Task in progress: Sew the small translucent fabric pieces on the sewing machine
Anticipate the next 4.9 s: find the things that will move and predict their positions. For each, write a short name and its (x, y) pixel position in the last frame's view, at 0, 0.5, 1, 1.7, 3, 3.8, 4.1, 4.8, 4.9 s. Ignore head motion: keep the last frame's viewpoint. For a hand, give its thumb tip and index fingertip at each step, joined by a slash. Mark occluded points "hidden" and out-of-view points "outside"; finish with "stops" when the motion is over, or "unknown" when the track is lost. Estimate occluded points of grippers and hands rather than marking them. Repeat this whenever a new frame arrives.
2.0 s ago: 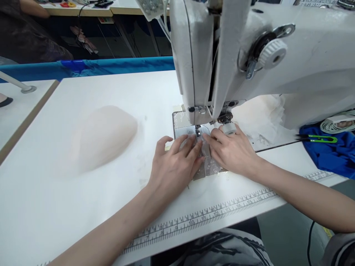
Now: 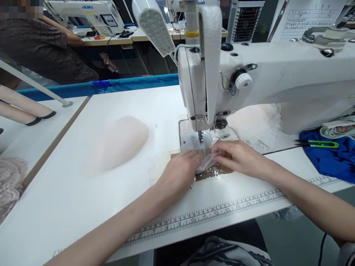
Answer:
small translucent fabric piece: (206, 160) (204, 146) (205, 161) (206, 159) (201, 145) (203, 152) (203, 149) (201, 144) (201, 144)
left hand: (192, 164)/(201, 171) (205, 150)/(195, 158) (204, 169)/(199, 171) (199, 171)/(208, 162) (198, 147)/(204, 149) (198, 164)/(207, 153) (198, 160)/(206, 150) stops
right hand: (215, 158)/(214, 159) (216, 143)/(208, 142) (215, 159)/(213, 165) (215, 158)/(211, 164) (209, 146)/(204, 148) (211, 154)/(207, 156) (210, 150)/(206, 152) (210, 150)/(204, 149) (210, 149)/(204, 149)

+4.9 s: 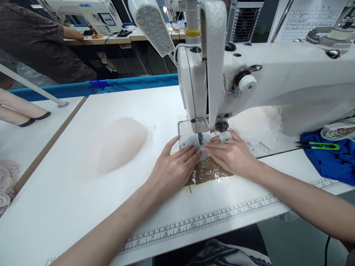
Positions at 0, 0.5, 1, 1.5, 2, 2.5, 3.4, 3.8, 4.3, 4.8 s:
small translucent fabric piece: (202, 146) (200, 145) (197, 141) (198, 152) (195, 161) (204, 157) (205, 159) (205, 157) (204, 155) (203, 153)
left hand: (196, 161)/(206, 154) (195, 158)/(205, 152) (196, 156)/(204, 149) (199, 162)/(190, 153) (191, 154)/(197, 148) (198, 158)/(203, 151) (203, 164)/(206, 150) (205, 168)/(206, 149) (200, 164)/(204, 156) (201, 164)/(202, 149)
right hand: (210, 151)/(204, 151) (211, 149)/(205, 150) (210, 147)/(206, 147) (219, 146)/(206, 146) (213, 158)/(201, 157) (213, 156)/(209, 157) (210, 154)/(207, 146) (209, 155)/(206, 147) (210, 166)/(205, 156) (211, 160)/(204, 160)

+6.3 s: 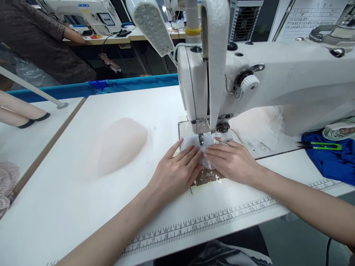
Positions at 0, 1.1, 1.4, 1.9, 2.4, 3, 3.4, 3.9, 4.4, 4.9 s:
small translucent fabric piece: (202, 150) (201, 144) (199, 143) (196, 140) (181, 138) (192, 166) (203, 161) (195, 161) (198, 162) (199, 167)
left hand: (202, 165)/(204, 152) (204, 167)/(202, 152) (204, 164)/(201, 147) (203, 157)/(200, 141) (201, 161)/(198, 148) (187, 160)/(174, 174) (204, 165)/(196, 166) (202, 163)/(200, 156) (193, 163)/(197, 163) (202, 163)/(202, 164)
right hand: (212, 158)/(205, 156) (208, 160)/(205, 154) (207, 156)/(204, 148) (208, 154)/(206, 145) (213, 148)/(213, 140) (214, 151)/(210, 147) (207, 158)/(207, 158) (206, 168)/(203, 169) (207, 164)/(208, 155) (207, 164)/(206, 164)

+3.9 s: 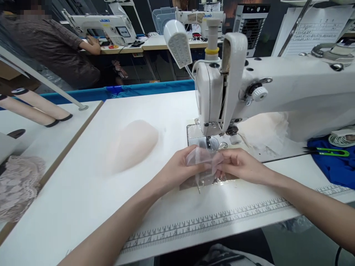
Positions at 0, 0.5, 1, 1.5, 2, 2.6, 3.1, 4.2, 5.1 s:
small translucent fabric piece: (204, 161) (206, 162) (208, 167) (210, 170) (206, 169) (208, 174) (210, 162) stops
left hand: (211, 162)/(209, 156) (202, 162)/(206, 163) (211, 163)/(210, 164) (206, 163)/(212, 162) (208, 163)/(209, 166) (212, 170)/(214, 172) (209, 165)/(207, 147) (210, 159)/(215, 152) (210, 159)/(215, 151)
right hand: (215, 168)/(212, 169) (216, 164)/(216, 156) (215, 164)/(214, 164) (218, 163)/(214, 163) (218, 164)/(213, 164) (222, 174)/(217, 178) (214, 157)/(215, 161) (222, 155)/(214, 149) (222, 153)/(215, 148)

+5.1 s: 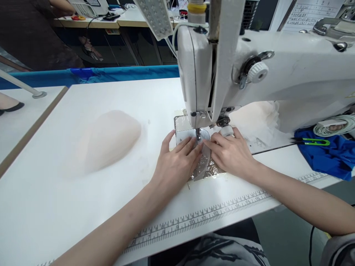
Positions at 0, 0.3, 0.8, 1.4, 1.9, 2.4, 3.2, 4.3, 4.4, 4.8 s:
small translucent fabric piece: (203, 158) (204, 157) (198, 154) (201, 152) (202, 154) (197, 143) (199, 147) (195, 146) (195, 143) (193, 159)
left hand: (200, 153)/(205, 145) (202, 160)/(202, 154) (183, 153)/(195, 156) (199, 155)/(194, 161) (199, 161)/(204, 155) (196, 152)/(203, 143) (196, 156)/(203, 148) (200, 157)/(200, 142) (200, 158)/(196, 139) (185, 147)/(194, 141)
right hand: (213, 147)/(205, 141) (214, 150)/(203, 145) (211, 150)/(206, 152) (209, 148)/(206, 152) (211, 151)/(208, 156) (209, 144)/(205, 146) (207, 150)/(203, 144) (207, 147)/(203, 139) (210, 145)/(203, 139) (207, 157)/(195, 154)

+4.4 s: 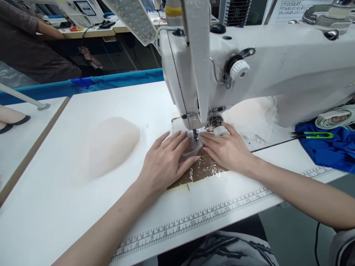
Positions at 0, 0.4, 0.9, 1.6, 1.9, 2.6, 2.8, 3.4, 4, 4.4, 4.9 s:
small translucent fabric piece: (192, 145) (191, 160) (196, 144) (198, 144) (198, 142) (198, 140) (197, 140) (197, 139) (196, 139) (194, 137) (194, 140)
left hand: (198, 160)/(193, 140) (182, 150)/(191, 142) (182, 150)/(198, 144) (185, 155)/(199, 145) (185, 155)/(198, 145) (185, 155)/(196, 143) (185, 156)/(196, 145) (185, 154)/(196, 143) (187, 153)/(197, 142) (186, 148)/(194, 136) (194, 156)/(197, 146)
right hand: (207, 145)/(201, 139) (205, 158)/(193, 156) (203, 153)/(202, 150) (204, 149)/(201, 138) (204, 148)/(201, 139) (206, 149)/(203, 153) (206, 151)/(202, 153) (206, 149)/(200, 151) (203, 155)/(200, 149) (203, 149)/(200, 143) (207, 152)/(202, 153)

